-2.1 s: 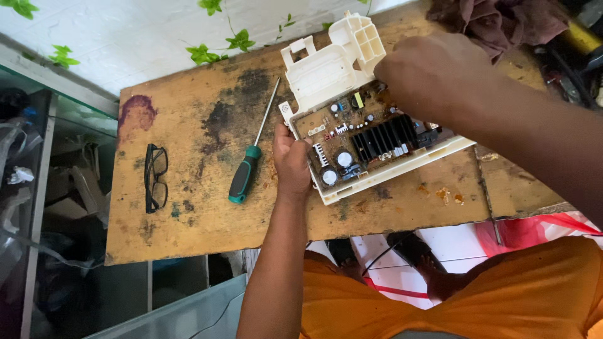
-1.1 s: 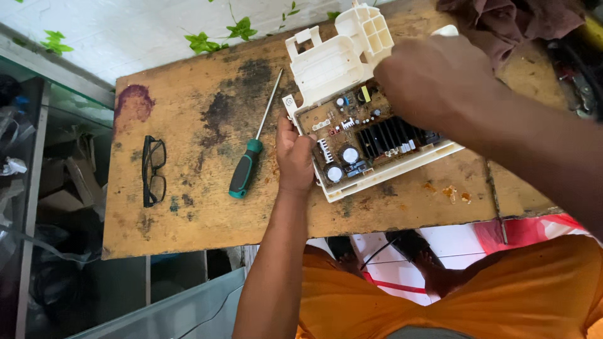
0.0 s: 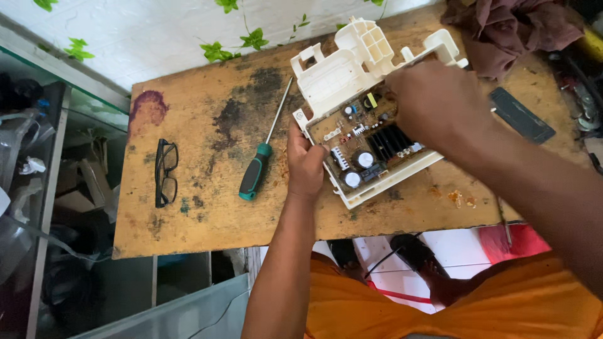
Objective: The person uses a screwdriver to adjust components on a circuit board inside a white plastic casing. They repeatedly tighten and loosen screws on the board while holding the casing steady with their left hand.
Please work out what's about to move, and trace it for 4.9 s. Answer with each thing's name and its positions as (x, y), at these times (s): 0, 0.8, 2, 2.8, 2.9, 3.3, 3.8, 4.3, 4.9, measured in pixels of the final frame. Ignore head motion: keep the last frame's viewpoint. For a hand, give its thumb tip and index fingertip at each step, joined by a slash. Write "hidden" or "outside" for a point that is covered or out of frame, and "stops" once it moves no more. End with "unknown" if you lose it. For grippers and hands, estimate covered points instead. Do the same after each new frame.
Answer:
white plastic casing with circuit board: (383, 123) (382, 122) (381, 125) (380, 144) (383, 122) (386, 126) stops
thin metal hand tool: hidden hidden hidden (316, 122) (357, 93) (369, 90) (384, 87) (399, 84) hidden
right hand: (409, 97)/(404, 101) (404, 98)/(405, 103) (380, 96)/(357, 88) (348, 140)/(339, 126) (402, 103)/(358, 96) (447, 94)/(438, 100) (410, 106)/(401, 102) (439, 92)/(425, 93) (404, 98)/(410, 96)

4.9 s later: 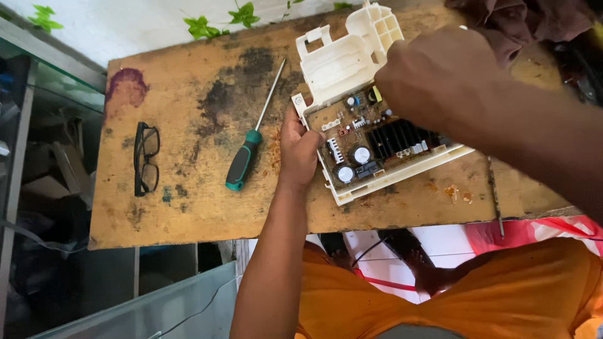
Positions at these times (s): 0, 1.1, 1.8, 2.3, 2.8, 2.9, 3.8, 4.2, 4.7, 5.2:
right hand: (407, 84)/(413, 82) (418, 102)/(423, 97) (447, 81)/(433, 100) (438, 70)/(430, 94) (440, 86)/(427, 96) (431, 90)/(420, 92) (443, 102)/(443, 105) (472, 99)/(444, 105) (439, 107)/(427, 102) (453, 117)/(422, 110)

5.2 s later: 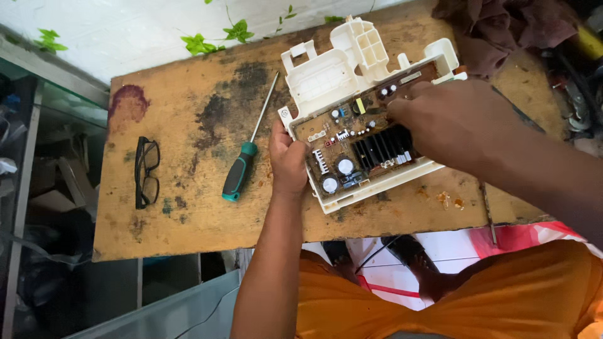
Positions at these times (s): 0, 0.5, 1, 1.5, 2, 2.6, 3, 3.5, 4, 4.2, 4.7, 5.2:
right hand: (438, 127)/(409, 120) (423, 123)/(411, 118) (420, 122)/(395, 96) (434, 115)/(414, 114) (433, 108)/(427, 113) (418, 116)/(417, 114) (437, 111)/(434, 122) (445, 114)/(428, 120) (444, 109)/(403, 107) (445, 111)/(401, 104) (443, 115)/(418, 112) (430, 110)/(418, 106)

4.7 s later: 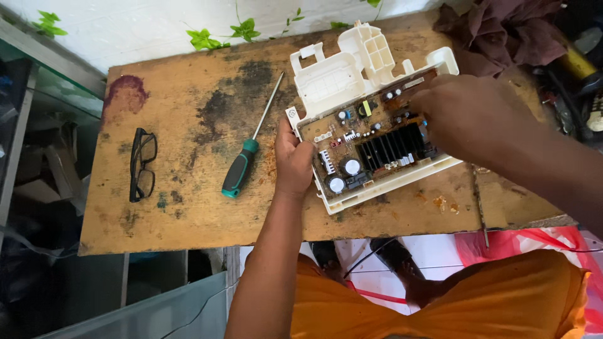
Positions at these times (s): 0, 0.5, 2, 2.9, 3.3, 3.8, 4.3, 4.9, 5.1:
right hand: (445, 121)/(420, 117) (433, 115)/(421, 111) (431, 91)/(425, 108) (430, 119)/(399, 112) (418, 103)/(397, 111) (411, 121)/(405, 112) (427, 102)/(414, 122) (440, 128)/(426, 126) (425, 124)/(421, 128)

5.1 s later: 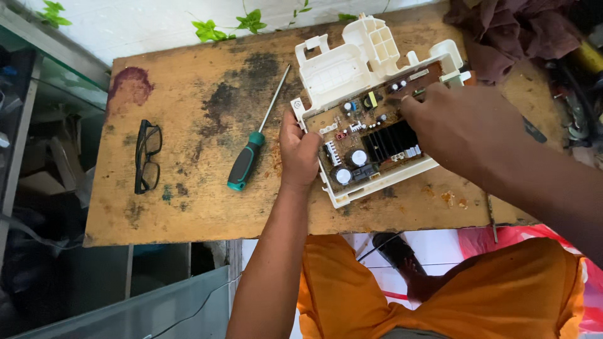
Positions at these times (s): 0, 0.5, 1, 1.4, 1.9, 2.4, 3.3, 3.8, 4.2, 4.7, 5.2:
thin metal hand tool: hidden hidden (412, 99) (417, 130) (441, 86) (437, 89) (430, 80) (417, 88) (402, 62) (414, 35) (415, 37)
left hand: (318, 131)/(315, 107) (319, 130)/(310, 97) (320, 131)/(314, 98) (317, 131)/(309, 98) (316, 136)/(306, 101) (319, 134)/(310, 98) stops
right hand: (436, 119)/(431, 123) (430, 115)/(419, 107) (436, 108)/(399, 89) (449, 110)/(405, 113) (449, 95)/(443, 83) (422, 89)/(415, 85) (410, 83)/(408, 81) (406, 84)/(400, 86) (397, 65)/(396, 64) (401, 50)/(403, 63) (392, 72)/(388, 71)

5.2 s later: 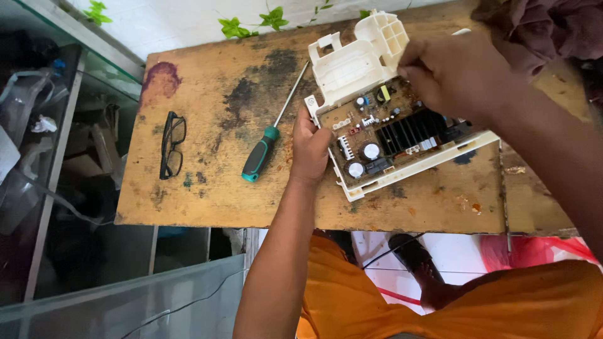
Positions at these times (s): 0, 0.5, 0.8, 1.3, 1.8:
thin metal hand tool: (432, 35) (433, 37) (426, 57) (411, 55) (428, 42)
right hand: (408, 71)/(404, 69) (412, 52)/(415, 61) (403, 72)/(414, 86) (407, 61)/(405, 51) (408, 49)/(412, 42)

